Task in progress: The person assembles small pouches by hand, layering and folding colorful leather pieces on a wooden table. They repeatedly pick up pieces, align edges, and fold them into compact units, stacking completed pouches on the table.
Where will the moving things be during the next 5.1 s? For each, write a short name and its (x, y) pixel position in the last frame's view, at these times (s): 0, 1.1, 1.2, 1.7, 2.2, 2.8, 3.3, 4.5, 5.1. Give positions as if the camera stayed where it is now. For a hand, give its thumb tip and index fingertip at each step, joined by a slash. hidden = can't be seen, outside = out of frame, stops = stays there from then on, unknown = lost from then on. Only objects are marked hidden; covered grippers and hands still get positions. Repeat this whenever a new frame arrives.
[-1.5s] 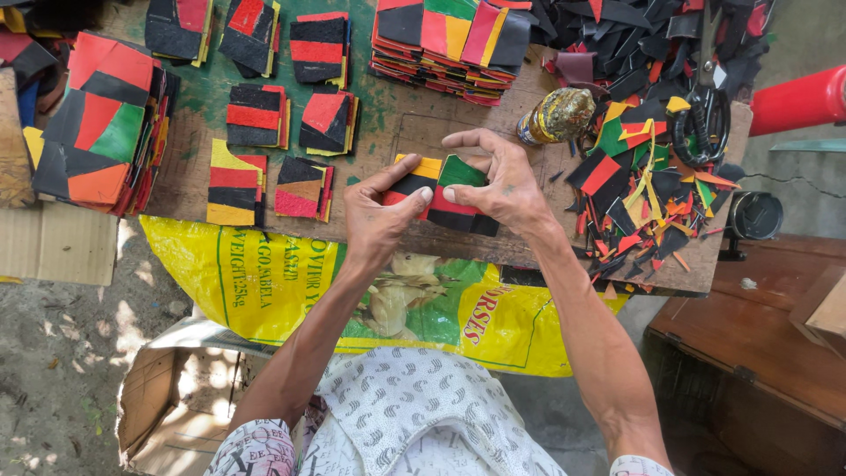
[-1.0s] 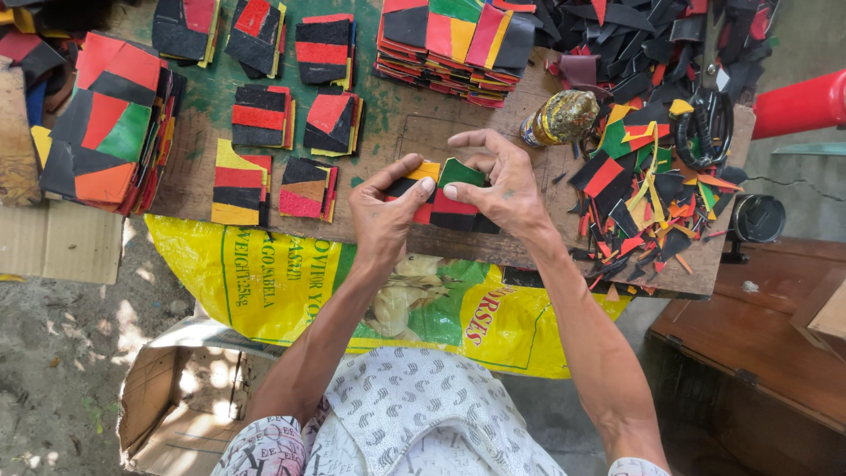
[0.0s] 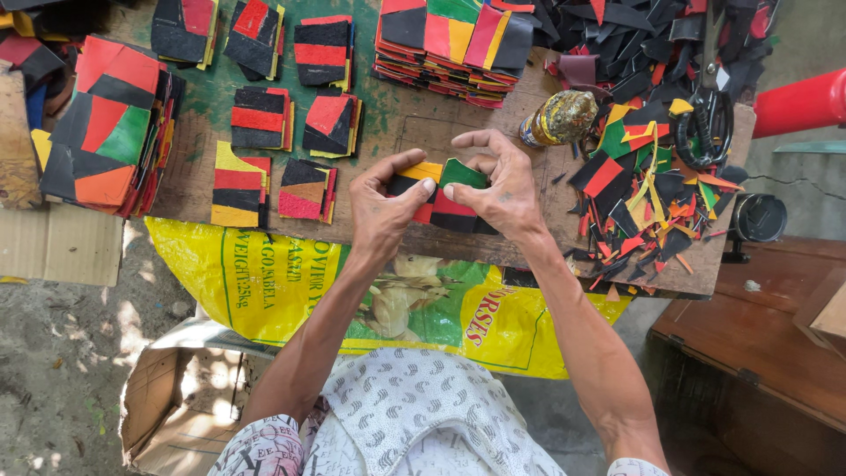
yellow, green, red and black leather patchwork strip: (444, 196) (444, 197) (445, 197) (444, 200) (444, 206) (442, 206) (443, 208) (422, 169) (433, 181)
left hand: (432, 185)/(421, 155) (433, 184)/(423, 163) (434, 182)/(423, 163) (433, 178)/(423, 168) (435, 182)/(424, 173) (431, 194)/(419, 167) (432, 198)/(425, 166) (399, 185)/(390, 167) (405, 189)/(396, 168)
right hand: (449, 191)/(458, 142) (445, 186)/(458, 140) (446, 186)/(457, 140) (446, 185)/(456, 140) (445, 191)/(453, 145) (444, 203)/(456, 144) (443, 203)/(455, 152) (509, 177)/(487, 156) (421, 207)/(434, 192)

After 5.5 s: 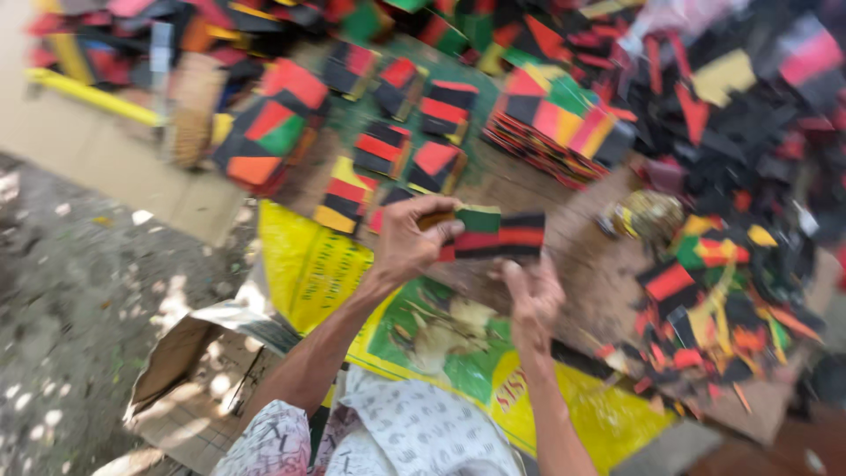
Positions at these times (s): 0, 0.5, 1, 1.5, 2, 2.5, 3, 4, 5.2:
yellow, green, red and black leather patchwork strip: (478, 234) (256, 109) (275, 127) stops
small stack of patchwork leather squares: (387, 214) (387, 214) (387, 214) (415, 217) (478, 239) (502, 235) (498, 240) (534, 238) (534, 238)
black, brown and red leather square: (398, 217) (398, 217) (398, 217) (436, 227) (474, 238) (490, 235) (491, 236) (507, 292) (548, 268)
yellow, black and green leather square: hidden hidden hidden hidden hidden hidden hidden (484, 240) (502, 233)
left hand: (460, 224)/(456, 201) (242, 115)/(222, 100) (386, 205)/(386, 172) (399, 221)/(426, 184) (468, 241)/(493, 199) (455, 226)/(463, 191) (452, 237)/(456, 214) (462, 264)/(484, 250) (498, 224)/(497, 222)
right hand: (511, 264)/(518, 242) (517, 261)/(529, 241) (526, 263)/(536, 246) (522, 261)/(533, 243) (521, 262)/(532, 244) (499, 260)/(518, 218) (488, 254)/(509, 220) (506, 305)/(510, 286) (546, 274)/(555, 258)

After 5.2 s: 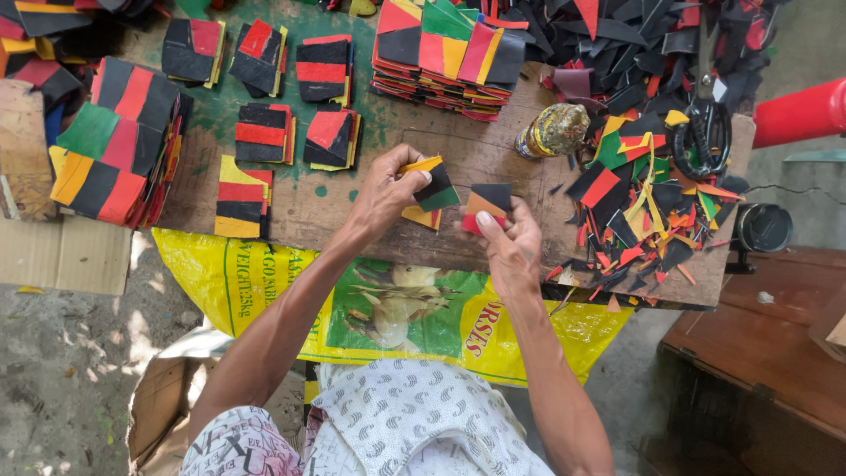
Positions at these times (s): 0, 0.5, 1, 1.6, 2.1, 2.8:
black, brown and red leather square: (486, 209) (484, 196) (477, 198) (466, 202) stops
yellow, black and green leather square: (431, 184) (414, 176) (423, 202) stops
left hand: (424, 175)/(425, 172) (410, 165)/(409, 158) (434, 205)/(433, 183) (427, 213)/(435, 179) stops
right hand: (484, 216)/(491, 197) (485, 198)/(483, 184) (475, 203)/(477, 189) (464, 208)/(467, 192) stops

